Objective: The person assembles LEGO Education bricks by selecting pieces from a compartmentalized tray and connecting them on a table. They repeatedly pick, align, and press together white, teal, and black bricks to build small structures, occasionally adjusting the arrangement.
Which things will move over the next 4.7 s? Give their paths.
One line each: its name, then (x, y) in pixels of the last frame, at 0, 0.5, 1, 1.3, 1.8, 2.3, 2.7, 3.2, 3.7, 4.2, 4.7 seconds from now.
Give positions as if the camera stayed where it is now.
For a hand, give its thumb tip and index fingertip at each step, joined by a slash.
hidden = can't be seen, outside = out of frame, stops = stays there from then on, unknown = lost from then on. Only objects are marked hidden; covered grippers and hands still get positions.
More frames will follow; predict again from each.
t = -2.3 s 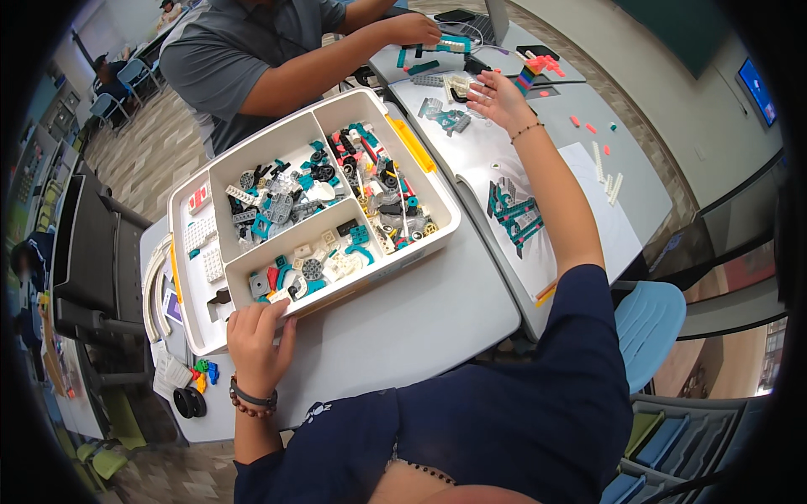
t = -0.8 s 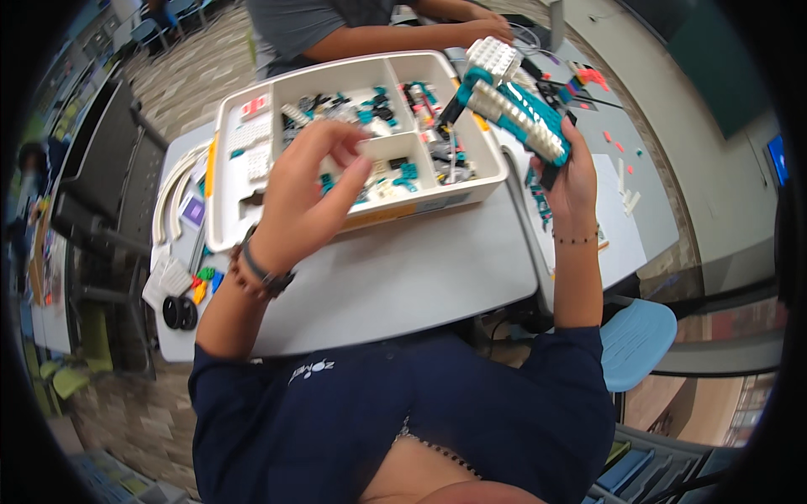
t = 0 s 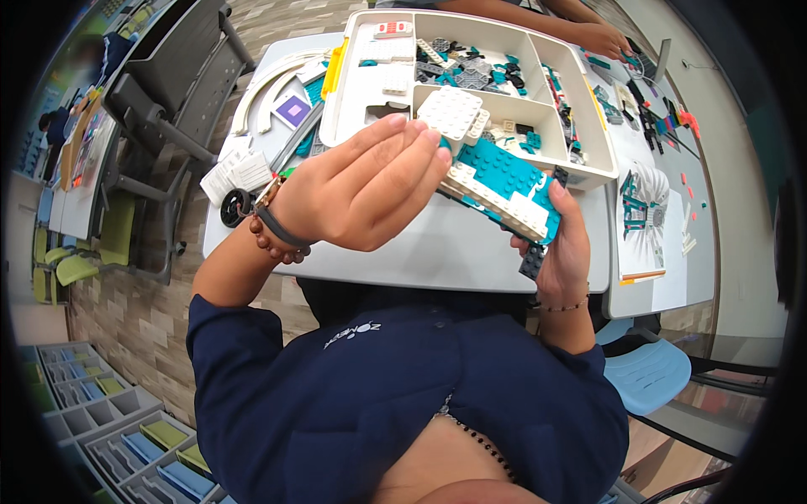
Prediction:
teal LEGO base plate with black beams: (507, 183) (490, 231) (493, 218) (493, 218) (493, 218) (493, 218) (493, 218) (493, 218) (493, 217) (495, 220) (480, 242)
white and teal LEGO motor block: (451, 116) (429, 222) (454, 202) (454, 202) (454, 202) (454, 202) (454, 202) (454, 202) (453, 203) (456, 195) (467, 201)
long white LEGO beam: (492, 205) (396, 90) (495, 64) (570, 118) (579, 137) (499, 120) (614, 143) (684, 223) stops
small yellow LEGO axle pin: hidden (388, 151) (496, 123) (547, 168) hidden hidden hidden hidden hidden hidden hidden
left hand: (412, 168)/(440, 147) (379, 165)/(381, 143) (484, 127)/(489, 127) (544, 168)/(534, 171) (558, 184)/(552, 188) (482, 175)/(470, 175) (514, 214)/(524, 184) (428, 238)/(462, 206) (445, 233)/(468, 175) (461, 237)/(462, 158) (479, 215)/(476, 185)
right hand: (558, 182)/(527, 169) (526, 201)/(519, 202) (521, 197)/(531, 204) (554, 174)/(553, 175) (561, 184)/(560, 195) (570, 135)/(573, 122) (590, 138)/(570, 143) (683, 228)/(680, 231) (640, 212)/(634, 198) (510, 247)/(507, 206) (503, 244)/(494, 221)

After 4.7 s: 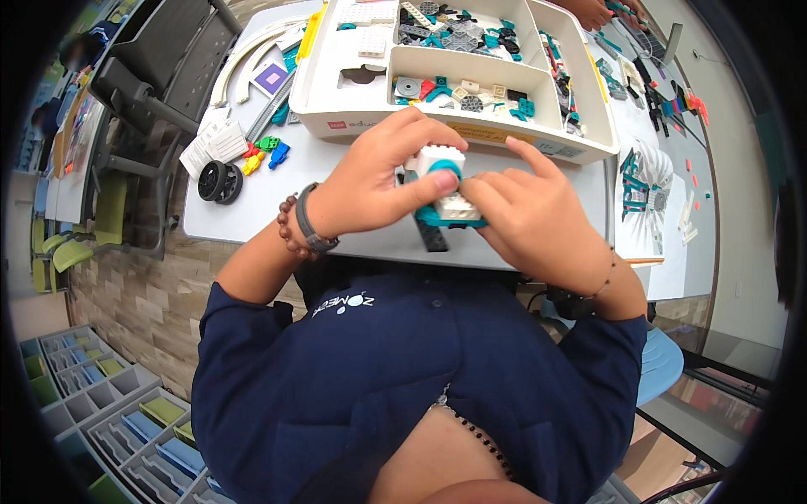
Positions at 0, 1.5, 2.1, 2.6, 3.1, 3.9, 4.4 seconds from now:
teal LEGO base plate with black beams: (456, 214) (458, 236) (465, 305) (469, 192) (470, 196) (497, 193) (497, 193)
white and teal LEGO motor block: (440, 168) (450, 194) (372, 97) (370, 68) (439, 88) (518, 130) (517, 117)
left hand: (451, 184)/(453, 151) (463, 153)/(460, 174) (340, 36)/(397, 90) (325, 27)/(402, 39) (452, 99)/(452, 64) (531, 174)/(570, 74) (532, 170)/(541, 36)
right hand: (484, 217)/(472, 191) (494, 232)/(479, 209) (508, 276)/(474, 273) (504, 196)/(487, 175) (493, 221)/(477, 184) (558, 110)/(537, 123) (549, 144)/(553, 113)

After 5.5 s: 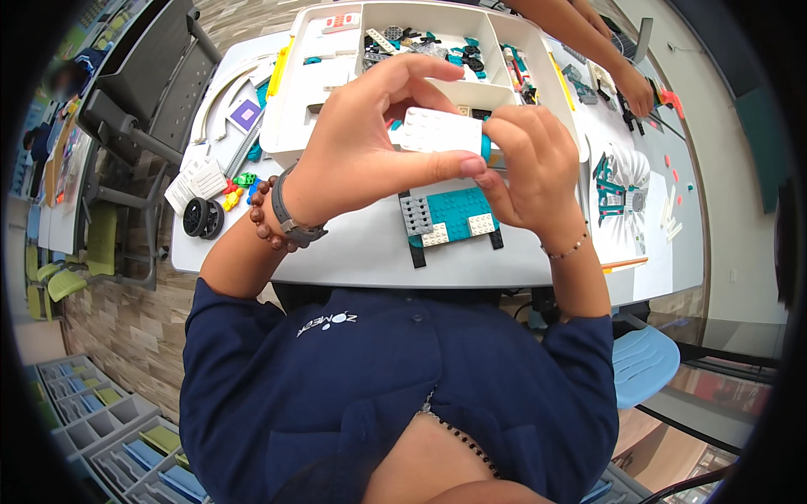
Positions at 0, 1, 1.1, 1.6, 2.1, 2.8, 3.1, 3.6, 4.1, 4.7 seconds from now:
white and teal LEGO motor block: (445, 135) (433, 134) (437, 134) (436, 131) (439, 143) (439, 166) (437, 163) (452, 156) (513, 141) (520, 160)
left hand: (465, 170)/(456, 74) (453, 167)/(441, 73) (458, 169)/(449, 74) (457, 166)/(444, 60) (456, 173)/(452, 83) (453, 210)/(465, 99) (453, 201)/(460, 103) (463, 190)/(479, 83) (502, 232)/(521, 46) (466, 184)/(499, 150)
right hand: (471, 167)/(492, 128) (508, 142)/(489, 135) (475, 163)/(485, 128) (529, 104)/(489, 174) (473, 175)/(488, 155) (467, 207)/(490, 195) (489, 178)/(504, 166) (472, 190)/(492, 175) (481, 198)/(472, 105) (483, 203)/(473, 119)

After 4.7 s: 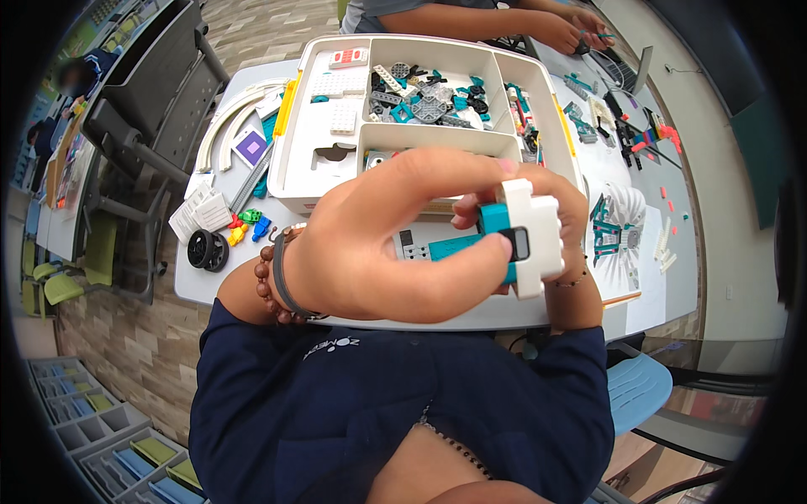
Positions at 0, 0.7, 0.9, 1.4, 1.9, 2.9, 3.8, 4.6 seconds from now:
white and teal LEGO motor block: (523, 238) (529, 260) (529, 262) (531, 268) (532, 270) (533, 275) (530, 274) (526, 272)
left hand: (473, 261)/(508, 251) (472, 272)/(502, 272) (476, 273)/(502, 272) (477, 276)/(502, 276) (478, 277)/(505, 281) (480, 283)/(508, 288) (484, 277)/(507, 279) (469, 277)/(502, 285)
right hand: (486, 269)/(481, 188) (489, 280)/(491, 202) (488, 279)/(490, 204) (490, 286)/(492, 210) (491, 289)/(492, 214) (491, 296)/(493, 218) stops

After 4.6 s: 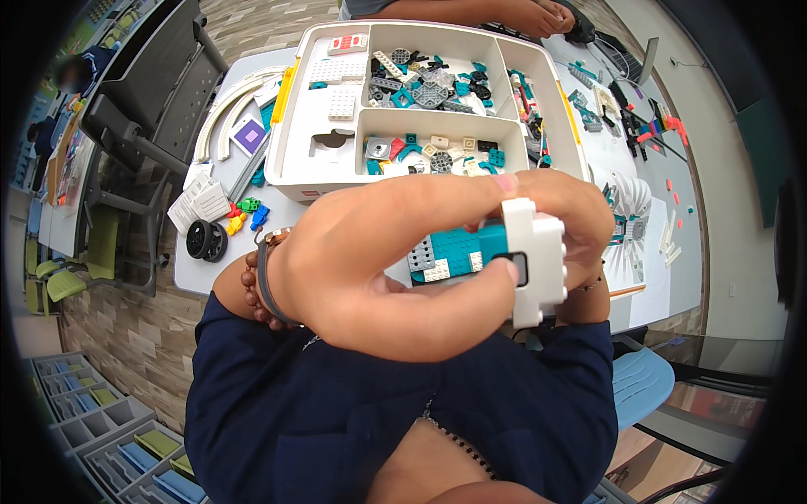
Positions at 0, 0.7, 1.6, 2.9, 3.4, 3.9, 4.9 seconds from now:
left hand: (469, 265)/(503, 274) (495, 278)/(505, 255) (493, 277)/(518, 233) (490, 280)/(526, 255) (483, 274)/(517, 266) (489, 278)/(512, 272) (490, 294)/(508, 276)
right hand: (491, 286)/(497, 205) (492, 284)/(494, 203) (495, 291)/(498, 201) (492, 296)/(502, 212) (492, 296)/(504, 214) (491, 296)/(505, 217) (491, 295)/(498, 222)

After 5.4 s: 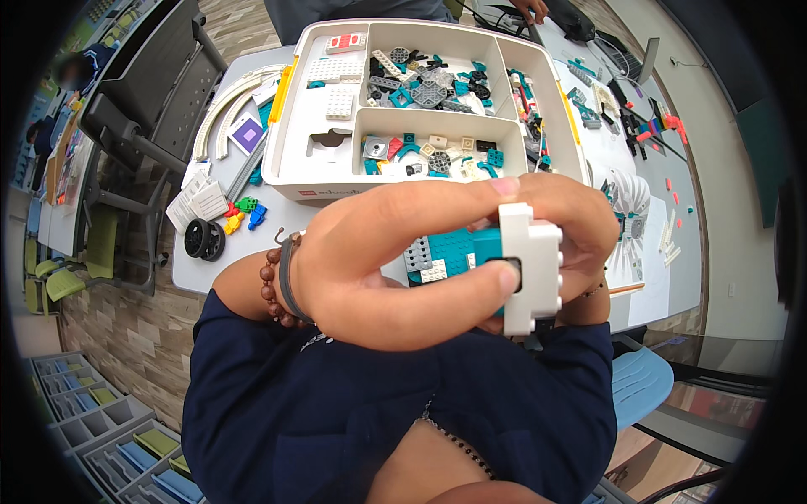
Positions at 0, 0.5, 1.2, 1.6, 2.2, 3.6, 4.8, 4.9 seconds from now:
white and teal LEGO motor block: (525, 268) (524, 268) (522, 259) (537, 185) (513, 162) (268, 35) (306, 137) (308, 137)
right hand: (486, 293)/(494, 218) (489, 294)/(493, 217) (489, 293)/(491, 209) (583, 227)/(464, 163) (570, 166)/(446, 169) (569, 184)/(542, 101) (537, 213)/(511, 147) (535, 214)/(510, 148)

